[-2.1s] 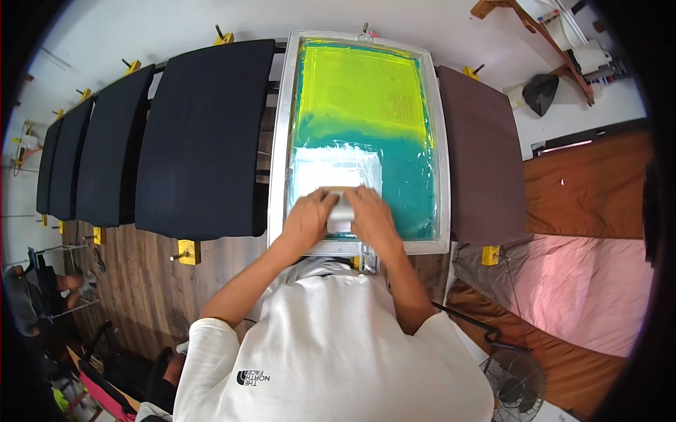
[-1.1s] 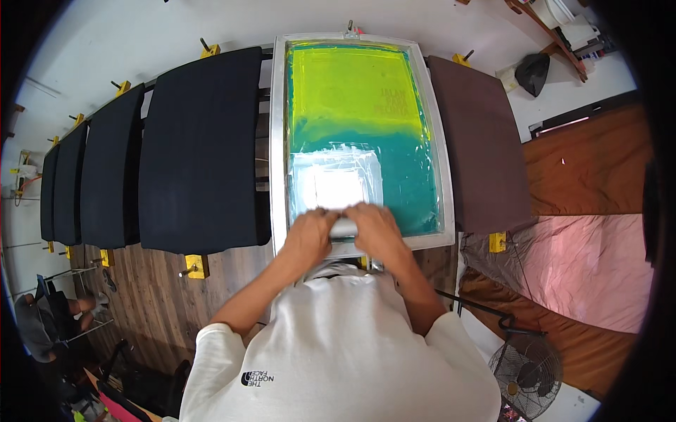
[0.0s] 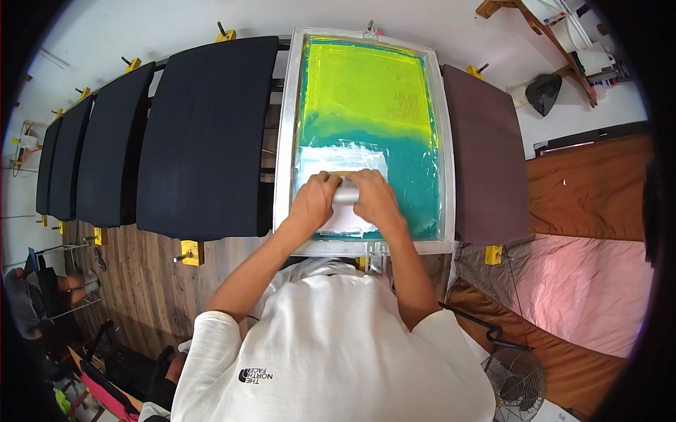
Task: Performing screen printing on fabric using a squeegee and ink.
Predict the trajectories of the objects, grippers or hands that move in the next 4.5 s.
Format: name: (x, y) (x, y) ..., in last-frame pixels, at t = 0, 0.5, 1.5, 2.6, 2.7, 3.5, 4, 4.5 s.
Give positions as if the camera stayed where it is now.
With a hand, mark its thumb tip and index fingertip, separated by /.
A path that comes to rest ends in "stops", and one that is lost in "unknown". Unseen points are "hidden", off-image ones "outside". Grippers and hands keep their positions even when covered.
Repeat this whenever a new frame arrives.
squeegee with silver handle: (345, 189) (342, 234) (339, 187) (338, 241) (339, 226) (349, 185) (353, 221) (345, 230)
left hand: (324, 198)/(336, 183) (318, 246)/(333, 228) (321, 194)/(336, 177) (318, 252)/(336, 232) (319, 238)/(334, 220) (327, 190)/(339, 179) (334, 231)/(341, 218) (325, 246)/(339, 224)
right hand: (360, 197)/(351, 181) (361, 243)/(349, 229) (357, 194)/(349, 179) (355, 246)/(345, 232) (358, 230)/(348, 221) (361, 191)/(353, 177) (369, 231)/(358, 215) (359, 243)/(351, 222)

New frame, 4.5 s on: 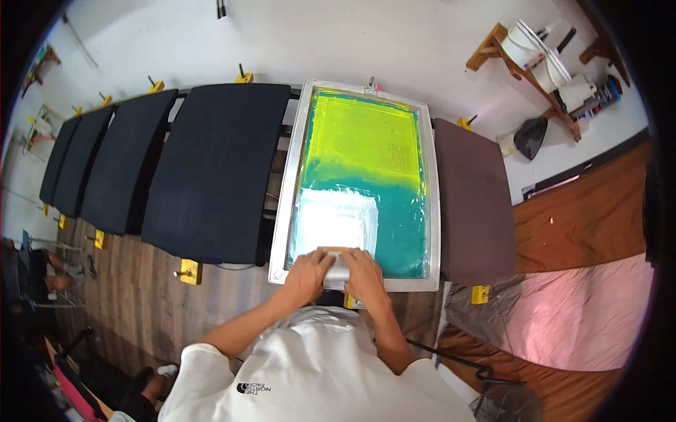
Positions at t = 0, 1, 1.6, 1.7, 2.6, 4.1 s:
squeegee with silver handle: (337, 265) (338, 225) (342, 242) (342, 218) (339, 255) (332, 226)
left hand: (317, 278)/(332, 258) (322, 229)/(331, 219) (324, 247)/(330, 238) (325, 223)/(330, 215) (318, 261)/(326, 254) (316, 231)/(331, 219)
right hand: (350, 278)/(343, 257) (352, 232)/(346, 220) (353, 247)/(344, 234) (353, 223)/(345, 211) (353, 265)/(343, 255) (348, 235)/(340, 224)

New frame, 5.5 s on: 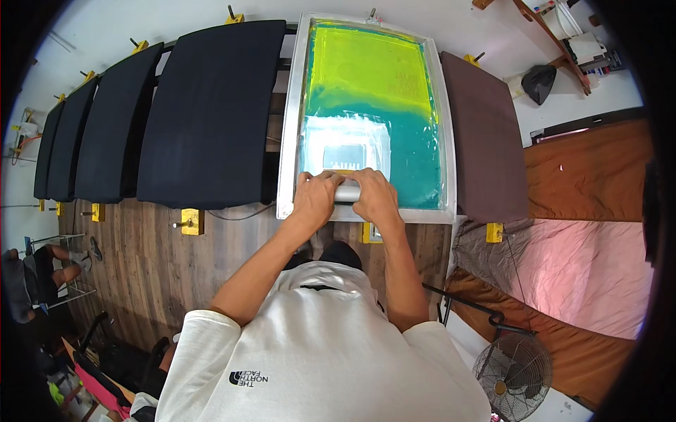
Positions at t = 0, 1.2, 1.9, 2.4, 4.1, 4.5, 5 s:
right hand: (361, 198)/(352, 179) (359, 204)/(350, 193) (384, 239)/(379, 248) (389, 236)/(374, 243) (386, 230)/(377, 244) stops

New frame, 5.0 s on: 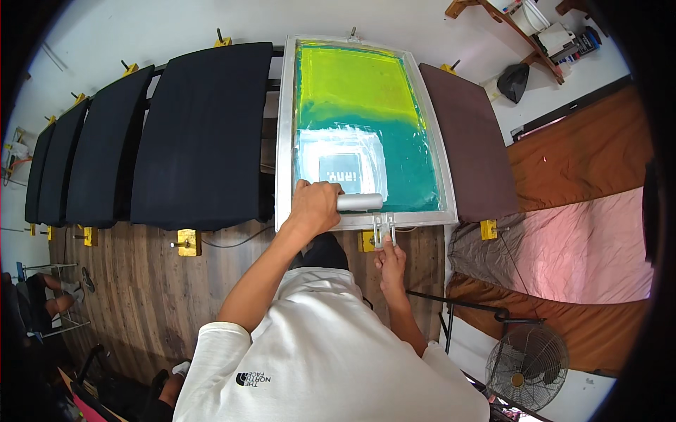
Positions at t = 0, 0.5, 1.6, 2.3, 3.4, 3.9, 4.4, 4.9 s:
squeegee with silver handle: (350, 202) (349, 200) (348, 200) (345, 200) (347, 181) (361, 187) (327, 156) (345, 186)
left hand: (329, 209)/(336, 199) (328, 208)/(336, 197) (328, 208)/(335, 198) (322, 206)/(333, 195) (327, 187)/(342, 173) (342, 187)/(356, 180) (311, 165)/(320, 156) (335, 202)/(333, 183)
right hand: (388, 236)/(378, 248) (387, 235)/(378, 247) (390, 234)/(376, 248) (362, 193)/(357, 173) (366, 183)/(355, 174) (374, 194)/(367, 182) (344, 161)/(336, 154) (362, 176)/(348, 174)

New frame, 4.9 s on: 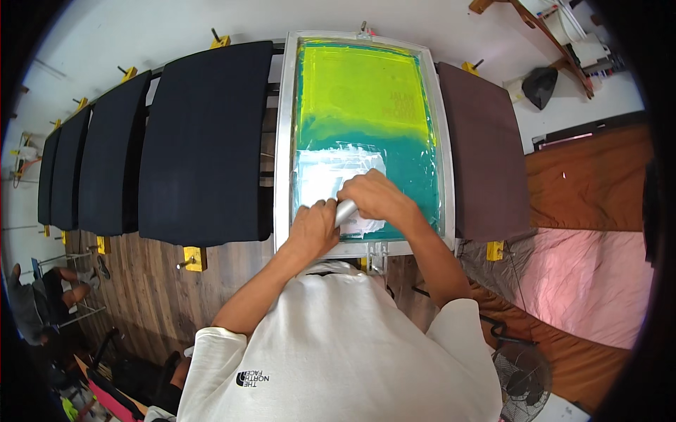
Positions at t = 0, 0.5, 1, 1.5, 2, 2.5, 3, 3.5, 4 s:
squeegee with silver handle: (343, 212) (344, 229) (346, 190) (349, 193) (348, 230) (346, 235) (343, 200) (346, 187) (347, 224)
left hand: (332, 228)/(331, 209) (321, 243)/(338, 221) (325, 199)/(336, 184) (329, 199)/(339, 188) (327, 240)/(340, 221) (322, 249)/(340, 227) (323, 214)/(339, 194) (325, 196)/(338, 179) (325, 233)/(339, 213)
right hand: (362, 202)/(347, 199) (363, 235)/(349, 217) (362, 196)/(350, 183) (367, 200)/(352, 182) (366, 239)/(353, 220) (365, 249)/(352, 226) (363, 216)/(353, 196) (363, 194)/(354, 181) (362, 230)/(351, 215)

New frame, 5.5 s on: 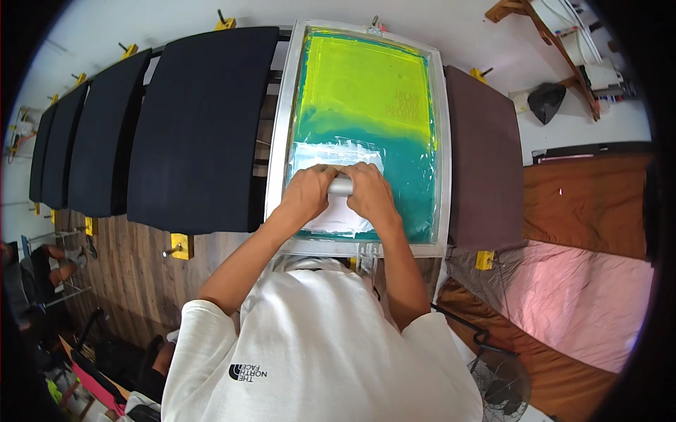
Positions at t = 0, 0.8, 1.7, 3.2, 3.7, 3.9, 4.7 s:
squeegee with silver handle: (340, 185) (342, 188) (360, 188) (345, 184) (344, 214) (343, 177) (336, 194)
left hand: (322, 188)/(336, 172) (322, 196)/(336, 177) (338, 190)/(352, 181) (327, 188)/(339, 175) (325, 224)/(338, 208) (325, 185)/(336, 171) (316, 209)/(333, 186)
right hand: (358, 193)/(344, 171) (358, 194)/(348, 178) (373, 195)/(363, 178) (361, 188)/(350, 174) (361, 222)/(348, 205) (361, 188)/(349, 170) (353, 204)/(345, 186)

